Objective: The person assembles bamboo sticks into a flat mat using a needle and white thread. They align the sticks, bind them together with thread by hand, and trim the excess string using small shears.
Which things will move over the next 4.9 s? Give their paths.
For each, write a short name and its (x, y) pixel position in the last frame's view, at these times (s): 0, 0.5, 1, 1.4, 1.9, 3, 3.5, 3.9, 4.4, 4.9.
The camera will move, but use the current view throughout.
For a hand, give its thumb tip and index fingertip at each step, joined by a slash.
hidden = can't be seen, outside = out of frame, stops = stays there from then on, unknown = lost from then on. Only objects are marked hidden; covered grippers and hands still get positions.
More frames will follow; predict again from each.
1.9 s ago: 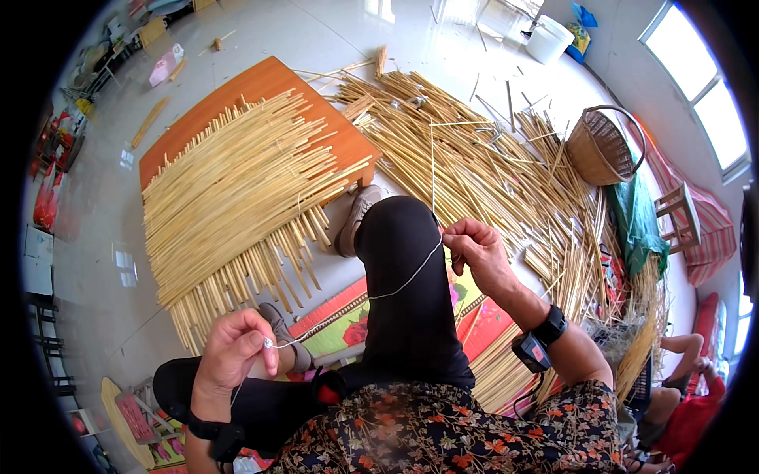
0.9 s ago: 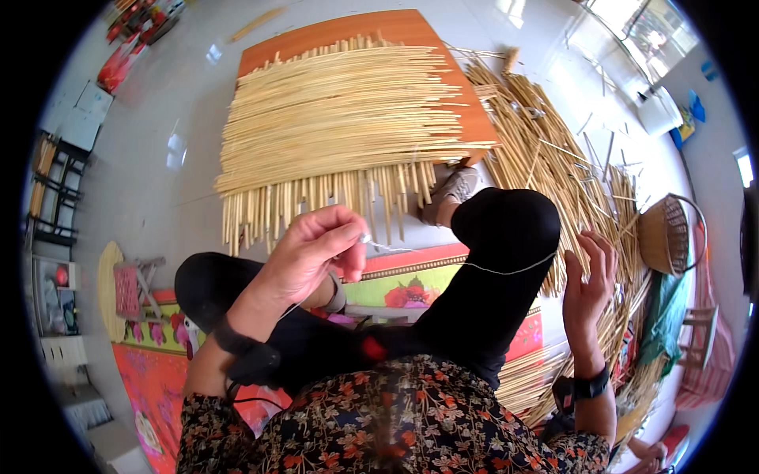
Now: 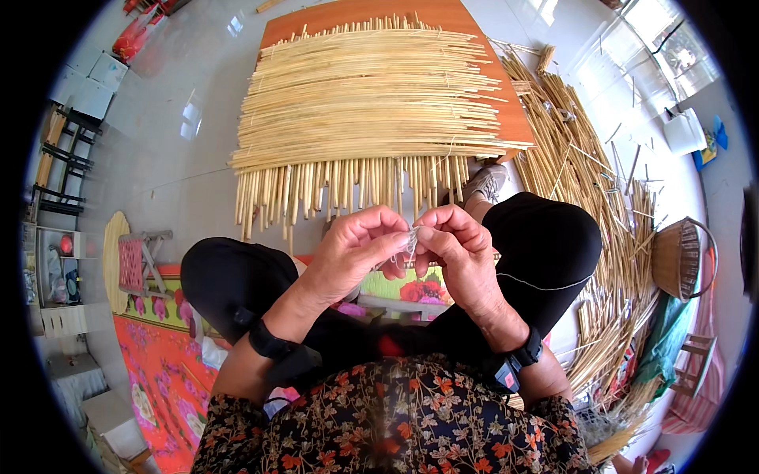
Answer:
white thread: (412, 241) (414, 237) (422, 245) (427, 250) (438, 270) (393, 259) (381, 278) (356, 259) (295, 294) (324, 308)
left hand: (401, 232)/(408, 236) (400, 237)/(404, 239) (384, 219)/(390, 216) (399, 240)/(400, 213) (430, 272)/(431, 274) (339, 230)/(347, 229) (347, 243)/(352, 246) (222, 268)/(225, 253) (121, 330)/(120, 326) (248, 325)/(235, 292)
right hand: (426, 231)/(422, 227) (427, 247)/(429, 242) (444, 266)/(445, 265) (452, 273)/(454, 272) (438, 284)/(441, 280) (449, 289)/(450, 296) (454, 289)/(450, 271) (487, 257)/(474, 263) (495, 252)/(481, 257) (503, 250)/(488, 254)

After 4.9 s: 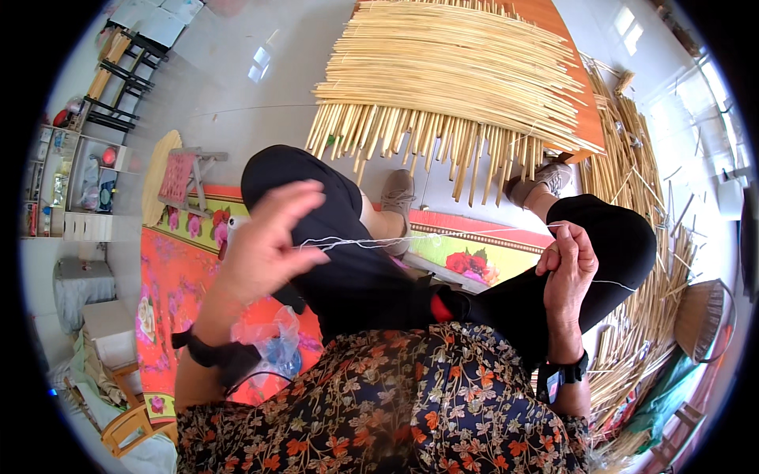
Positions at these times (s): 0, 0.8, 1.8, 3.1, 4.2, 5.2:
white thread: (379, 243) (343, 253) (428, 211) (478, 204) (521, 145) (486, 159)
left hand: (297, 237)/(296, 198) (244, 232)/(250, 234) (396, 173)/(401, 177) (275, 183)/(277, 168) (476, 136)/(482, 145) (479, 136)/(485, 144)
right hand: (566, 227)/(551, 228) (527, 254)/(532, 224) (476, 220)/(463, 232) (572, 149)/(564, 149) (578, 155)/(566, 144) (502, 196)/(491, 196)

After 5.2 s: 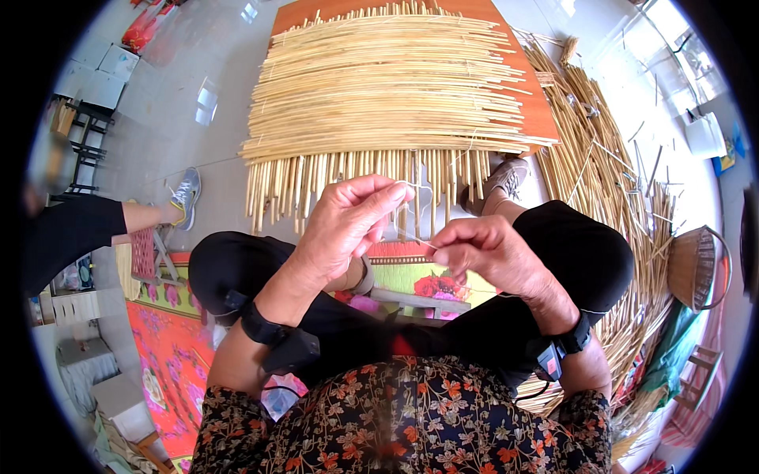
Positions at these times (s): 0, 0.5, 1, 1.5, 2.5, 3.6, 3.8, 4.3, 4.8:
white thread: (417, 213) (407, 226) (364, 261) (356, 274) (395, 248) (401, 257) (385, 264) (450, 296) (410, 251)
small green-handled shears: hidden hidden hidden hidden hidden (484, 325) (484, 325) (529, 329) (613, 331)
left hand: (402, 193)/(413, 195) (328, 262)/(338, 240) (231, 340)/(229, 336) (210, 325)/(212, 323) (369, 247)/(373, 251) (331, 213)/(329, 219) (326, 223)/(325, 228) (338, 218)/(336, 224) (380, 249)/(384, 260)
right hand: (441, 250)/(431, 249) (497, 192)/(487, 203) (509, 183)/(500, 195) (477, 215)/(468, 223) (525, 296)/(541, 252) (545, 299)/(543, 296) (520, 298)/(520, 296) (483, 322)/(488, 324) (600, 336)/(611, 314)

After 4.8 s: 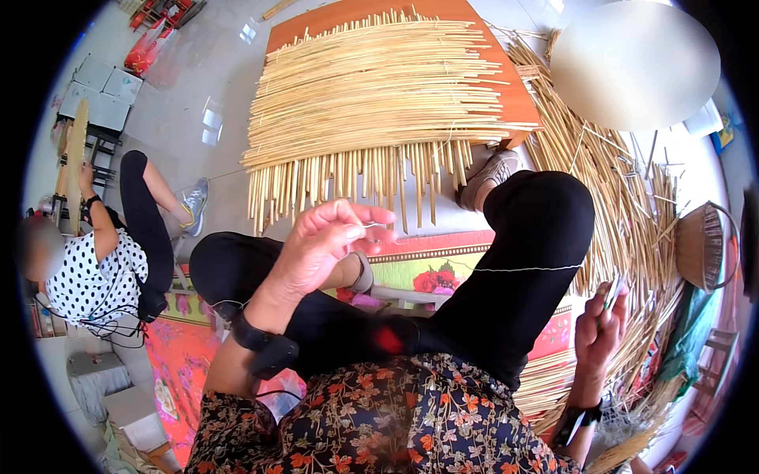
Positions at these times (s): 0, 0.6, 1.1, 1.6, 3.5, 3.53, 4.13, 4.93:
white thread: (385, 226) (385, 228) (395, 243) (400, 249) (389, 237) (386, 237) (497, 210) (523, 176)
small green-handled shears: (610, 302) (418, 267) (424, 267) (428, 276) hidden hidden hidden (476, 288)
left hand: (358, 226)/(361, 236) (374, 243)/(377, 253) (386, 249)/(387, 255) (389, 252)/(388, 261) (371, 244)/(375, 252) (368, 244)/(373, 251) (377, 303)/(371, 302) (444, 153)/(438, 150)
right hand: (597, 311)/(607, 287) (425, 247)/(399, 267) (425, 253)/(410, 269) (430, 263)/(411, 277) (442, 269)/(429, 246) (444, 263)/(430, 240) (483, 176)/(476, 180) (479, 105)/(480, 112)

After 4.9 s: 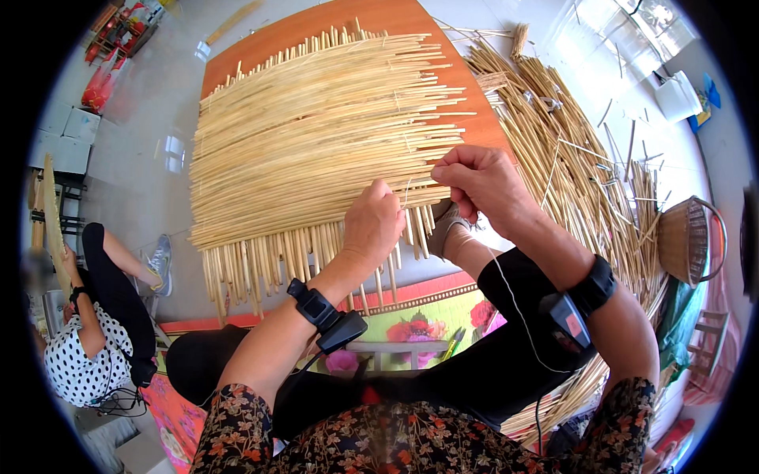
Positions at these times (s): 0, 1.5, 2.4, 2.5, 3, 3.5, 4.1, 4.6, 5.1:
white thread: (492, 261) (502, 254) (499, 267) (498, 267) (498, 269) (499, 272) (504, 260) (509, 255) (495, 274)
left hand: (401, 213)/(393, 212) (409, 177)/(416, 167) (414, 179)/(423, 178) (413, 179)/(422, 178) (414, 180)/(422, 178) (406, 174)/(412, 176) (410, 175)/(418, 177) (409, 175)/(416, 177) (408, 178)/(411, 179)
right hand: (437, 170)/(438, 178) (418, 178)/(417, 177) (439, 177)/(430, 179) (441, 178)/(430, 178) (443, 179)/(428, 174) (445, 181)/(447, 182) (439, 187)/(429, 179) stops

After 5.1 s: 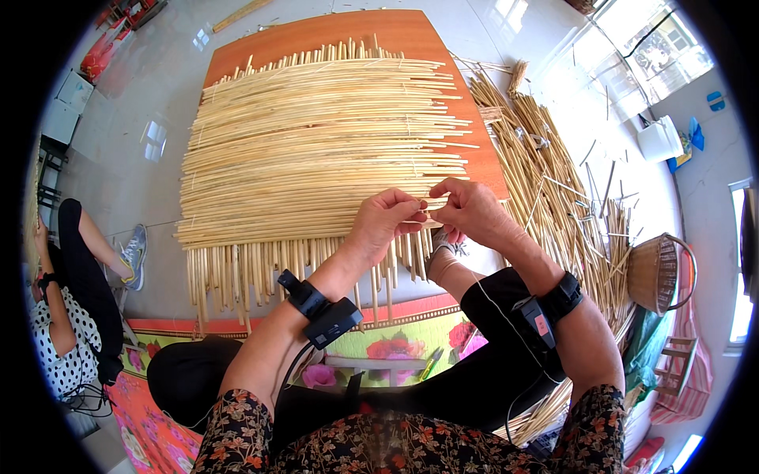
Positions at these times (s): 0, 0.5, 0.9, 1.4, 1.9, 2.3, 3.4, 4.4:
white thread: (489, 299) (492, 299) (515, 284) (494, 298) (493, 297) (498, 294) (497, 292) (501, 287)
left hand: (415, 203)/(418, 204) (418, 203)/(419, 206) (418, 200)/(418, 204) (415, 198)/(418, 202) (418, 202)/(424, 200) (420, 204)/(424, 204) (424, 205)/(430, 207) (432, 216)/(433, 221)
right hand: (441, 211)/(436, 202) (443, 199)/(438, 198) (451, 196)/(443, 187) (444, 196)/(445, 201) (429, 207)/(430, 214) (433, 202)/(433, 210) (433, 201)/(434, 202) (432, 199)/(432, 198)

